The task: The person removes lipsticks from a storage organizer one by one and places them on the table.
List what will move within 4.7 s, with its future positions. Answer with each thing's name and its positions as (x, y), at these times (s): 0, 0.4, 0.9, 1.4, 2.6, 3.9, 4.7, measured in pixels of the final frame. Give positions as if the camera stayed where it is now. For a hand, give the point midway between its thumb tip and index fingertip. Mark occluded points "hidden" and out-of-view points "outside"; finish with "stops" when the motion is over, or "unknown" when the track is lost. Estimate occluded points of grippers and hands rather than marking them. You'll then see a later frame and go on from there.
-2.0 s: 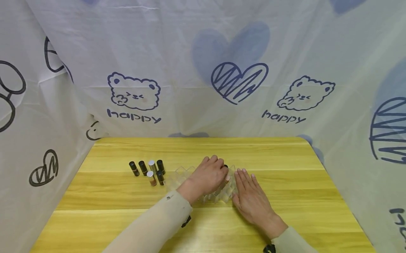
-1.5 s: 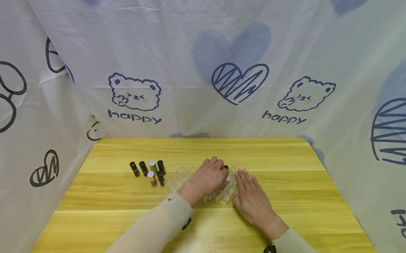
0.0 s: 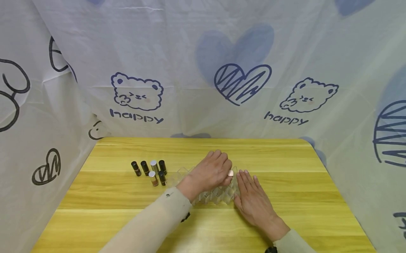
orange-gold lipstick with shiny top: (230, 176) (229, 173) (217, 171) (200, 169) (152, 165) (141, 177) (144, 178)
left hand: (225, 169) (223, 167) (212, 166) (196, 166) (152, 164) (139, 175) (143, 175)

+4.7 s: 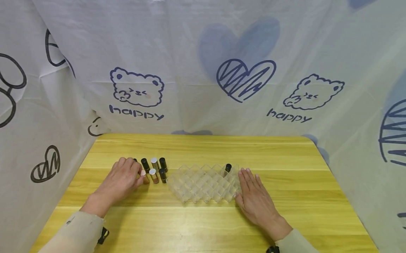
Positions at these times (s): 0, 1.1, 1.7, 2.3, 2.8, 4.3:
left hand: (144, 173) (144, 169) (190, 159) (223, 162) stops

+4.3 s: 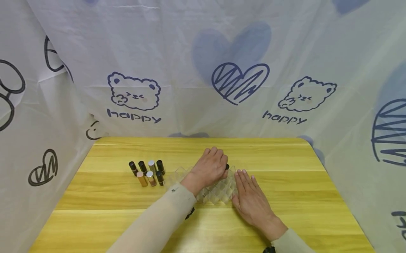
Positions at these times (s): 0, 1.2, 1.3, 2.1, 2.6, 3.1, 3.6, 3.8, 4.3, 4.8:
black lipstick: (226, 168) (227, 165) (226, 164) (203, 161) (179, 159) (151, 161) (128, 163) (123, 167) (125, 176) (130, 180)
left hand: (221, 164) (221, 161) (221, 161) (200, 159) (177, 158) (151, 158) (128, 161) (123, 164) (125, 173) (130, 176)

